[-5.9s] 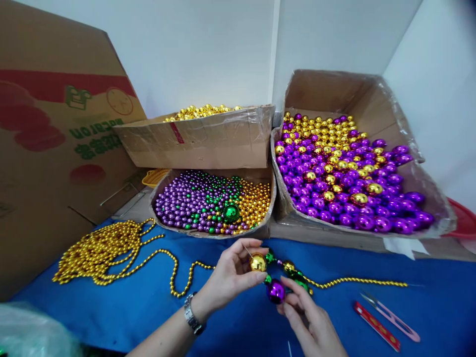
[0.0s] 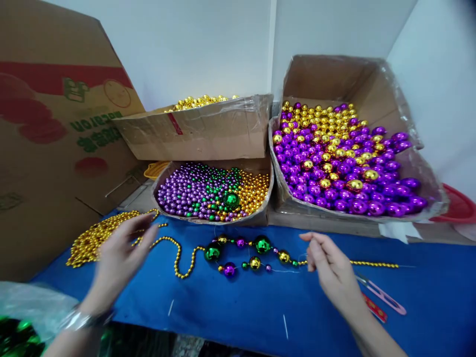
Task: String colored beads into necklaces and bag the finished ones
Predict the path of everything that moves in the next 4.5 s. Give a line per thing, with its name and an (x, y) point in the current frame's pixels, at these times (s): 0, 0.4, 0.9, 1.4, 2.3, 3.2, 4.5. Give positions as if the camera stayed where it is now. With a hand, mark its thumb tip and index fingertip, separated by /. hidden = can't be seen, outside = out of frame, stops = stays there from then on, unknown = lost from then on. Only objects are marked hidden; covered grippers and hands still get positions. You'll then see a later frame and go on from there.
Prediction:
long beading needle: hidden (282, 241) (259, 246) (262, 250) (263, 253) (277, 234) (272, 234)
large green bead: (231, 200) (236, 199) (235, 214) (239, 219) (244, 230) (286, 250) (280, 247)
left hand: (160, 232)/(157, 217) (244, 208)/(243, 198) (229, 205)/(233, 206) (246, 223)/(240, 208) (255, 243)/(234, 205) (233, 199)/(233, 199) (250, 196)/(253, 195)
right hand: (313, 246)/(302, 240) (300, 274)/(289, 264) (279, 275)/(269, 265) (282, 276)/(271, 268) (276, 269)/(267, 263) (300, 275)/(293, 273) (294, 270)/(286, 273)

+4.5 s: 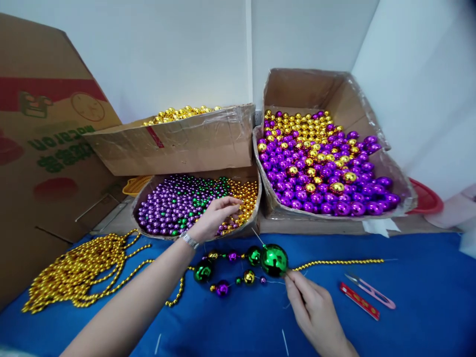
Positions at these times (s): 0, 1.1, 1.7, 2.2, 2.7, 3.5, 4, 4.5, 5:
long beading needle: (264, 246) (261, 250) (277, 249) (291, 249) (287, 250) (278, 251) (272, 251) (266, 260) (269, 266)
large green bead: (274, 260) (271, 264) (277, 294) (284, 293) stops
small gold bead: hidden (246, 230) (270, 285) hidden hidden hidden hidden hidden hidden
medium purple bead: hidden hidden hidden hidden hidden (258, 223) (248, 227) (247, 229) (254, 240)
left hand: (240, 208)/(242, 206) (246, 233)/(247, 227) (271, 275)/(271, 282) (301, 211)/(304, 223) (296, 203)/(295, 197) (255, 217)/(259, 212) (245, 222)/(248, 216) (248, 227)/(244, 220) (258, 241)/(251, 229)
right hand: (289, 283)/(281, 286) (291, 290)/(283, 293) (292, 302)/(288, 306) (299, 276)/(286, 272) (305, 274)/(291, 270) (299, 284)/(287, 275) (295, 289)/(284, 279) (289, 294)/(277, 285) (289, 295)/(278, 286)

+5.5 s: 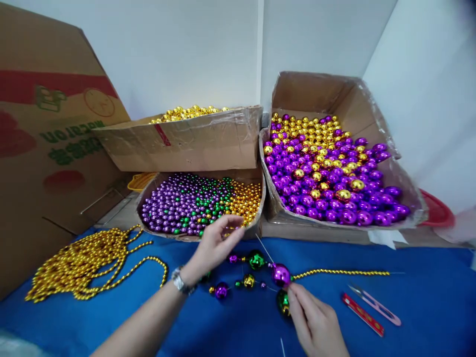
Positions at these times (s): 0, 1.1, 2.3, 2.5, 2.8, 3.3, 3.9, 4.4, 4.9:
long beading needle: (269, 256) (265, 256) hidden hidden (284, 251) (261, 256) (260, 257) (260, 258) (265, 268)
medium purple bead: (280, 275) (277, 276) hidden hidden (296, 271) (276, 280) stops
small green bead: hidden (250, 232) hidden hidden (287, 257) (266, 263) (264, 264) stops
medium gold bead: hidden hidden (328, 180) (317, 179) (276, 203) (247, 233) (245, 235) (251, 243) (251, 252)
left hand: (243, 230)/(245, 222) (249, 230)/(255, 226) (325, 192)/(322, 185) (322, 184)/(321, 178) (276, 200)/(279, 192) (246, 230)/(250, 222) (245, 234)/(247, 223) (256, 248)/(252, 229) (257, 257)/(249, 232)

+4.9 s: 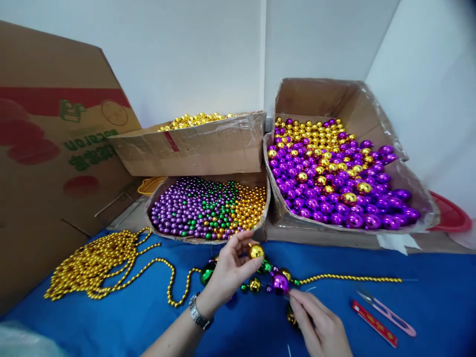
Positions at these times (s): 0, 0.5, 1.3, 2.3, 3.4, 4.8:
multicolored bead necklace strand: (253, 280) (253, 280) (253, 280) (253, 280) (272, 295) (263, 280)
long beading needle: (270, 271) (269, 270) (268, 269) (268, 276) (316, 205) (327, 181)
large green bead: (292, 312) hidden hidden hidden (276, 341) (299, 286)
medium purple bead: (280, 285) (279, 290) (283, 292) (280, 293) (284, 312) (311, 271)
small green bead: (268, 268) (271, 274) (273, 275) (270, 279) hidden hidden
medium gold bead: (256, 254) (262, 260) (264, 262) (261, 268) (295, 308) (325, 263)
small purple bead: hidden hidden hidden (249, 253) (299, 296) (322, 246)
left hand: (262, 258)/(254, 234) (261, 263)/(253, 228) (233, 226)/(237, 223) (256, 256)/(256, 250) (281, 257)/(291, 246) (310, 285)/(303, 255)
right hand: (292, 306)/(283, 296) (290, 294)/(284, 278) (297, 297)/(288, 278) (291, 302)/(283, 281) (327, 263)/(310, 263) (346, 232)/(326, 231)

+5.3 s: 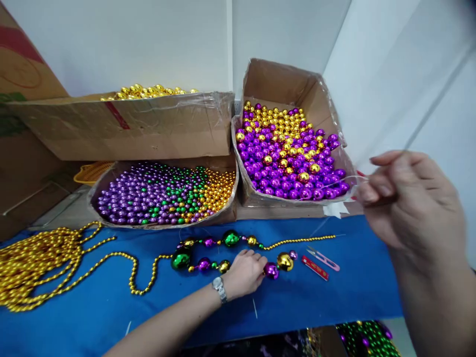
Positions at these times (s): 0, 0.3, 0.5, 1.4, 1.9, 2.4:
multicolored bead necklace strand: (223, 257) (214, 250) (203, 250) (188, 260) (188, 260) (178, 260)
long beading needle: (341, 181) (332, 179) (328, 178) (307, 173) (307, 185) (244, 171)
medium purple bead: (204, 265) (173, 275) (148, 275) (143, 268) stops
medium purple bead: (271, 271) (241, 261) (213, 258) (214, 261) stops
small green bead: hidden (253, 259) (225, 256) hidden hidden hidden
medium gold bead: (285, 262) (264, 256) hidden hidden hidden hidden
small purple bead: (293, 255) (276, 253) (273, 255) (249, 269) (249, 269) hidden
left hand: (263, 278)/(263, 272) (224, 264)/(225, 267) (199, 258)/(206, 260) (259, 243)/(266, 226) (257, 255)/(256, 264) (230, 274)/(232, 276)
right hand: (394, 161)/(383, 166) (407, 201)/(404, 203) unknown

